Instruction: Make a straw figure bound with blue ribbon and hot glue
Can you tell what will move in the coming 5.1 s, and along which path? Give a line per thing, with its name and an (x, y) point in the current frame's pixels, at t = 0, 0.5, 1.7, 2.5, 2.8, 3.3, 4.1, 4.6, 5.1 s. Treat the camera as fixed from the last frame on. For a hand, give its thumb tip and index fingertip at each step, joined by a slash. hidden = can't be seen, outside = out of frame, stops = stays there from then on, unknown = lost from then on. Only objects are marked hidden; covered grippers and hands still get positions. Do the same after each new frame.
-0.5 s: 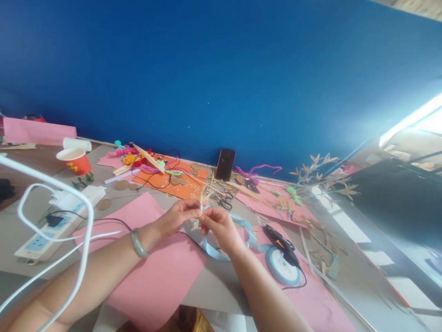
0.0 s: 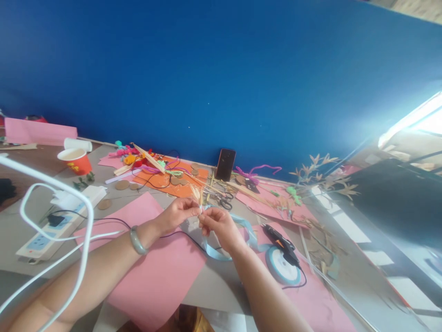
light blue ribbon: (236, 230) (236, 229) (237, 231) (223, 240) (213, 229) (223, 231) (225, 230) (221, 230) (216, 228)
black hot glue gun: (280, 243) (280, 243) (280, 243) (280, 243) (280, 243) (280, 243) (289, 246) (268, 242) (229, 236)
left hand: (202, 209)/(199, 215) (203, 209)/(197, 213) (201, 209)/(199, 214) (200, 206)/(197, 210) (196, 204)/(194, 207) (196, 205)/(194, 209) (198, 206)/(197, 208) (202, 209)/(201, 211) (202, 213)/(200, 215)
right hand: (199, 215)/(203, 220) (199, 215)/(203, 221) (203, 214)/(206, 219) (206, 210)/(208, 213) (220, 213)/(220, 204) (328, 248)/(337, 239) (289, 245)/(296, 260) (259, 253)/(261, 256) (222, 245)/(223, 249)

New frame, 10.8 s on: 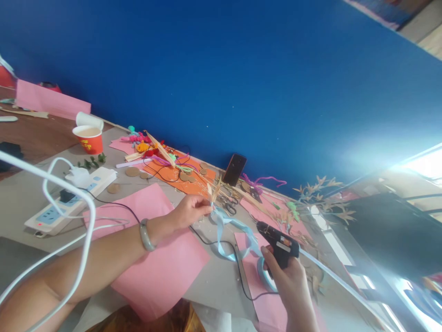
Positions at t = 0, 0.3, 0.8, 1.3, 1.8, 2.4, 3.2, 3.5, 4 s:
light blue ribbon: (231, 231) (233, 232) (233, 233) (244, 232) (245, 229) stops
right hand: (263, 246)/(266, 259) (269, 247)/(275, 257) (220, 228)/(220, 214) (217, 219)/(215, 224) (216, 217)/(215, 224) (218, 216)/(218, 227) (213, 222)/(211, 220) (213, 220)/(212, 219) (212, 222)/(212, 223)

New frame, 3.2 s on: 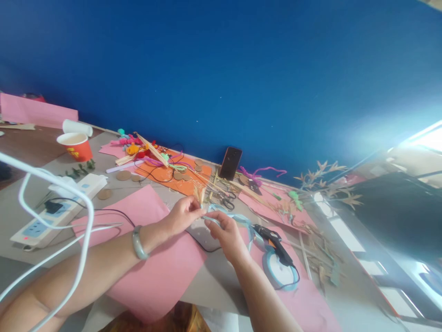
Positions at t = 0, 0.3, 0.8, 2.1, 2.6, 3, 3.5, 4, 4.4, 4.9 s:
left hand: (206, 209)/(198, 211) (205, 209)/(197, 210) (207, 212)/(201, 212) (207, 212)/(203, 213) (208, 217)/(208, 216) (209, 211)/(208, 218) (210, 216)/(206, 217) (206, 215)/(204, 216) stops
right hand: (206, 220)/(205, 218) (205, 218)/(206, 217) (206, 220)/(206, 221) (207, 221)/(207, 222) (208, 219)/(209, 221) (209, 219)/(212, 222) (207, 219)/(210, 223) (208, 222)/(208, 221) (209, 219)/(211, 224) (210, 219)/(212, 225)

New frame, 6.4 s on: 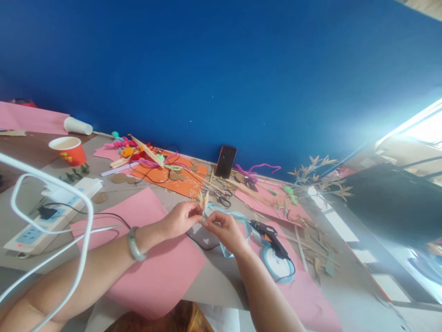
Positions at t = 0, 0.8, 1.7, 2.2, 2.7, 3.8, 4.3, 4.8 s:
small straw figure: (204, 205) (197, 197) (192, 194) stops
light blue ribbon: (235, 220) (225, 227) stops
black-handled scissors: (220, 195) (222, 195) (254, 200) (248, 239) (290, 194) (265, 168) (300, 180) (349, 179)
left hand: (202, 218)/(202, 218) (200, 209)/(197, 209) stops
right hand: (203, 221)/(208, 227) (230, 200)/(229, 196) (260, 202)/(264, 204) (239, 241)/(247, 247) (278, 193)/(280, 200) (257, 171)/(258, 178) (281, 177)/(273, 173) (320, 169)/(299, 185)

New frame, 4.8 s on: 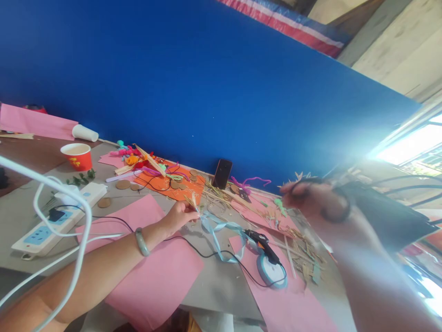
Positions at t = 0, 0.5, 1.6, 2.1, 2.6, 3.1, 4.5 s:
light blue ribbon: (222, 231) (224, 231) (229, 228) stops
black-handled scissors: (319, 192) (225, 254) (218, 236) stops
left hand: (202, 215)/(199, 214) (203, 211)/(200, 209) (207, 218)/(206, 217) (209, 216)/(207, 218) (209, 217)/(207, 217) (209, 218)/(208, 218) (210, 222)/(209, 221)
right hand: (299, 183)/(285, 196) (220, 266)/(236, 274) (214, 244)/(226, 250) (218, 244)/(228, 250) (221, 246)/(228, 251) (221, 244)/(229, 251) (215, 241)/(227, 248)

